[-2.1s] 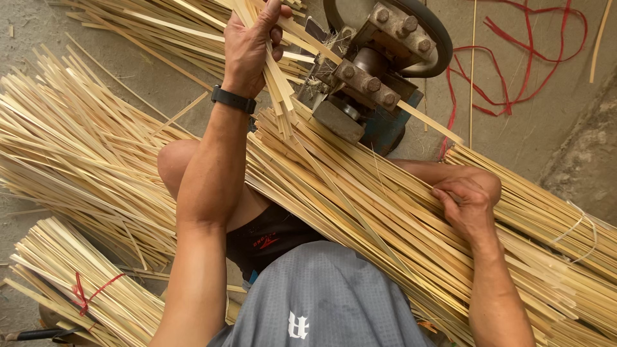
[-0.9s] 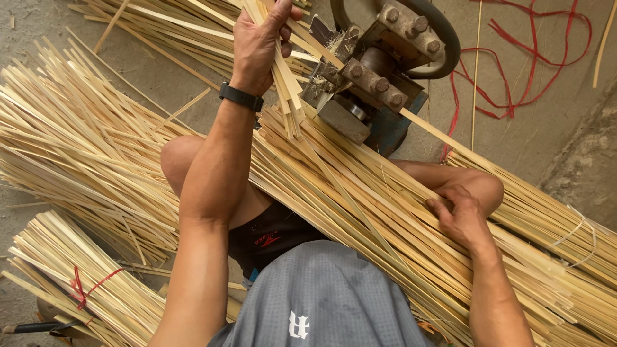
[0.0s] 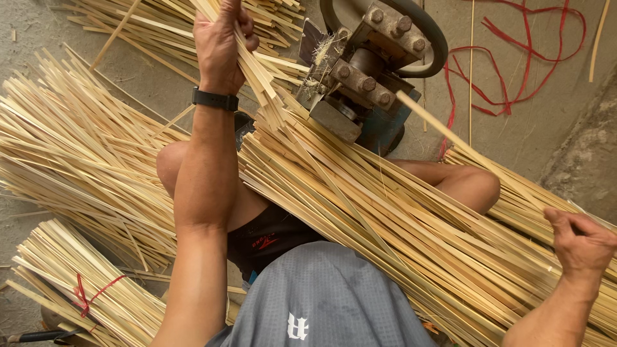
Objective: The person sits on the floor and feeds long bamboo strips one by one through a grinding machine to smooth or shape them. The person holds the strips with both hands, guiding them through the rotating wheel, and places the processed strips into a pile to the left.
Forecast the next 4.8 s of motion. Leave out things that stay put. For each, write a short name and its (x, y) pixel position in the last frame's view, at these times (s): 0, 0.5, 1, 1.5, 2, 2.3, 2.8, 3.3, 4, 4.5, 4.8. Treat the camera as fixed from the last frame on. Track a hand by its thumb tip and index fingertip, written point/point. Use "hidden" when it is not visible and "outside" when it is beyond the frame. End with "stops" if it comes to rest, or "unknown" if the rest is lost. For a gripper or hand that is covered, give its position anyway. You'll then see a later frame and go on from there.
handful of pale shaved bamboo strips: (215, 13) (251, 15) (243, 18) (222, 19) (244, 19) (222, 18) (207, 14) (247, 14) (212, 11) (241, 17) (233, 14)
thin bamboo strip: (501, 175) (391, 107) (256, 14) hidden hidden hidden hidden hidden hidden hidden hidden
thin bamboo strip: hidden hidden (476, 193) (425, 130) (324, 58) (242, 14) hidden hidden hidden hidden hidden
thin bamboo strip: hidden hidden hidden hidden (459, 199) (493, 182) (419, 128) (294, 32) hidden hidden hidden
thin bamboo strip: hidden hidden hidden hidden hidden hidden hidden (461, 201) (462, 158) (357, 87) (246, 9)
left hand: outside/(237, 7) (277, 15)/(276, 6) (260, 7)/(267, 10) (240, 5)/(243, 5) (265, 10)/(271, 12) outside (229, 3)/outside (268, 7)/(266, 5) (230, 5)/(226, 1) (266, 9)/(262, 7) (255, 1)/(256, 4)
right hand: (548, 214)/(548, 217) (447, 181)/(455, 174) (507, 202)/(514, 208) (482, 166)/(488, 162) (446, 193)/(445, 192) (540, 202)/(538, 212) (478, 177)/(492, 168) (450, 194)/(449, 194) (499, 176)/(501, 183) (419, 192)/(424, 188) (490, 198)/(494, 193)

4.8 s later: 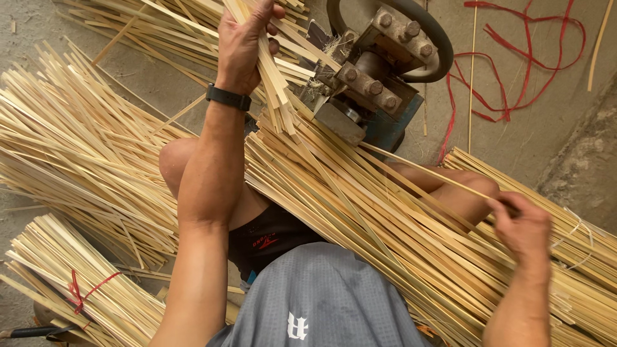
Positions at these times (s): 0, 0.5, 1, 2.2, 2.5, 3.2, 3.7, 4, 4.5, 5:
handful of pale shaved bamboo strips: (243, 13) (224, 8) (255, 15) (257, 13) (260, 16) (242, 9) (258, 13) (254, 14) (243, 7) (233, 6)
thin bamboo strip: (477, 194) (418, 131) (341, 64) hidden hidden hidden hidden hidden hidden hidden
thin bamboo strip: hidden hidden (462, 204) (399, 111) (314, 43) hidden hidden hidden hidden hidden
thin bamboo strip: hidden hidden hidden hidden (461, 202) (392, 112) (298, 39) (256, 9) (251, 3) (244, 4)
left hand: (265, 1)/(266, 3) (247, 4)/outside (279, 9)/(275, 6) (289, 19)/outside (286, 14)/(285, 8) (269, 14)/outside (280, 11)/(276, 2) (270, 4)/(272, 1) outside outside
right hand: (490, 204)/(494, 199) (472, 171)/(476, 164) (439, 191)/(440, 189) (427, 196)/(427, 188) (450, 201)/(445, 196) (461, 178)/(473, 165) (418, 214)/(421, 211) (412, 217)/(430, 189) (381, 228)/(378, 197) (413, 188)/(421, 174)

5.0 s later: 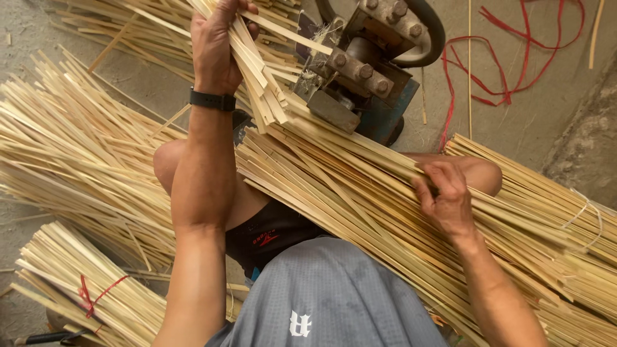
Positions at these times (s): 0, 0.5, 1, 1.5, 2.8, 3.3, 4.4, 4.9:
handful of pale shaved bamboo strips: (216, 10) (201, 6) (243, 13) (248, 14) (245, 14) (198, 7) (206, 11) (237, 12)
thin bamboo strip: hidden (496, 157) (386, 95) (253, 9) hidden hidden hidden hidden
thin bamboo strip: hidden hidden hidden (453, 182) (250, 15) hidden hidden hidden
thin bamboo strip: hidden hidden hidden hidden (473, 184) (417, 119) hidden hidden
thin bamboo strip: hidden hidden hidden hidden hidden hidden (441, 132) (337, 73)
left hand: outside outside (271, 12)/(265, 7) (268, 7)/(265, 3) (265, 10)/(270, 9) (223, 0)/outside outside/(225, 0) (262, 11)/(257, 7)
right hand: (410, 179)/(418, 164) (505, 176)/(511, 166) (411, 164)/(420, 151) (428, 177)/(430, 169) (478, 181)/(476, 183) (442, 142)/(449, 131) (454, 150)/(457, 140) (431, 172)/(431, 170)

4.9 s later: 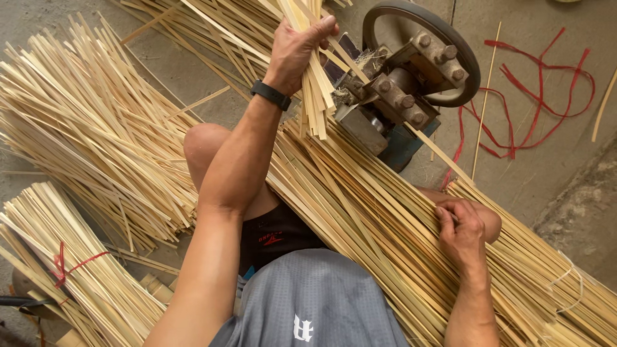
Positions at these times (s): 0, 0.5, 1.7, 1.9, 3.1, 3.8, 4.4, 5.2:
handful of pale shaved bamboo strips: (304, 16) (276, 10) outside outside outside outside outside outside
thin bamboo strip: (381, 96) (287, 14) hidden hidden hidden hidden hidden hidden
thin bamboo strip: hidden (499, 215) (287, 8) hidden hidden hidden hidden hidden
thin bamboo strip: hidden hidden (481, 234) (486, 216) (274, 11) hidden hidden hidden
thin bamboo strip: hidden hidden hidden hidden (478, 215) (468, 183) (381, 87) hidden
left hand: (330, 22)/(323, 17) outside (308, 3)/(312, 7) outside/(305, 11) (310, 10)/(314, 14) (329, 25)/(328, 16) (333, 25)/(332, 23) (314, 9)/(313, 10)
right hand: (442, 209)/(442, 206) (525, 230)/(530, 264) (493, 244)/(501, 250) (528, 245)/(530, 260) (506, 238)/(512, 236) (500, 218)/(507, 216) (447, 217)/(449, 215) (503, 247)/(507, 244)

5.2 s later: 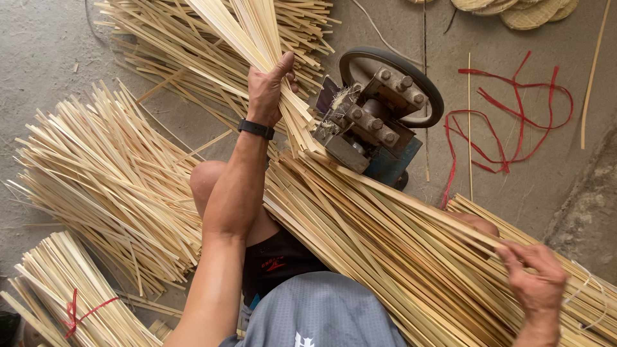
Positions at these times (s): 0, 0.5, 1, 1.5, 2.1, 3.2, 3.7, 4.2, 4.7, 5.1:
handful of pale shaved bamboo strips: (258, 43) (274, 45) (275, 47) (261, 43) (279, 47) (264, 47) (222, 38) (236, 11) (275, 27) (284, 32)
thin bamboo strip: (443, 219) (451, 188) (362, 123) (267, 50) hidden hidden hidden hidden hidden hidden
thin bamboo strip: hidden hidden (456, 226) (472, 214) (394, 147) hidden hidden hidden hidden hidden
thin bamboo strip: hidden hidden hidden hidden hidden (462, 205) (361, 118) (228, 26) hidden hidden
thin bamboo strip: hidden hidden hidden hidden hidden hidden hidden (480, 182) (418, 158) (339, 91)
left hand: (290, 56)/(290, 57) (308, 69)/(304, 64) (307, 64)/(303, 59) (280, 48)/(283, 50) (309, 68)/(304, 61) (295, 61)/(290, 58) (249, 57)/(246, 56) (249, 37)/(254, 46) (310, 62)/(301, 55) (314, 60)/(306, 53)
right hand: (501, 251)/(505, 248) (482, 217)/(487, 210) (446, 222)/(449, 217) (505, 244)/(509, 238) (436, 216)/(442, 209) (501, 227)/(503, 234) (411, 175)/(414, 174) (503, 196)/(509, 195) (443, 200)/(446, 196) (447, 213)/(446, 214)

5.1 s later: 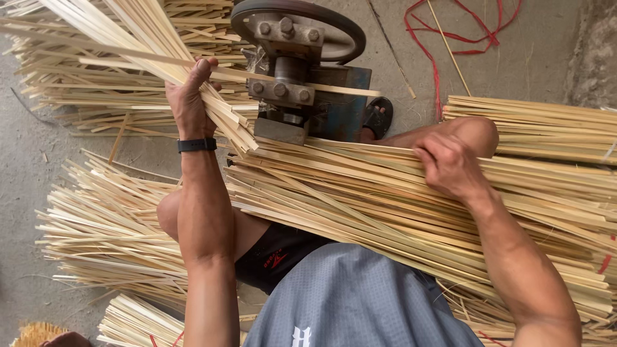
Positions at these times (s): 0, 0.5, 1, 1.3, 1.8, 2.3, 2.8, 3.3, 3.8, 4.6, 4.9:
handful of pale shaved bamboo strips: (154, 50) (122, 70) (155, 58) (158, 59) (132, 67) (159, 59) (162, 67) (53, 255) hidden hidden hidden
thin bamboo strip: hidden (443, 125) (372, 98) (207, 64) hidden hidden hidden hidden hidden hidden hidden
thin bamboo strip: hidden hidden hidden (440, 155) (394, 110) (283, 85) (184, 59) hidden hidden hidden hidden
thin bamboo strip: hidden hidden hidden hidden hidden hidden hidden hidden hidden (451, 117) (365, 102)
left hand: (201, 61)/(195, 57) (156, 61)/(162, 60) (200, 63)/(192, 57) (196, 61)/(189, 55) (168, 61)/(171, 53) (195, 63)/(189, 55) (172, 55)/(181, 53) (96, 242)/(82, 247) (160, 176)/(155, 170) (177, 83)/(163, 70) (201, 61)/(189, 54)
right hand: (418, 149)/(418, 150) (488, 131)/(502, 142) (396, 166)/(397, 159) (449, 162)/(451, 152) (436, 126)/(439, 116) (383, 169)/(386, 156) (390, 177)/(391, 168) (386, 184)/(387, 176) (389, 172)/(388, 166) (483, 124)/(487, 124) (403, 115)/(404, 104)

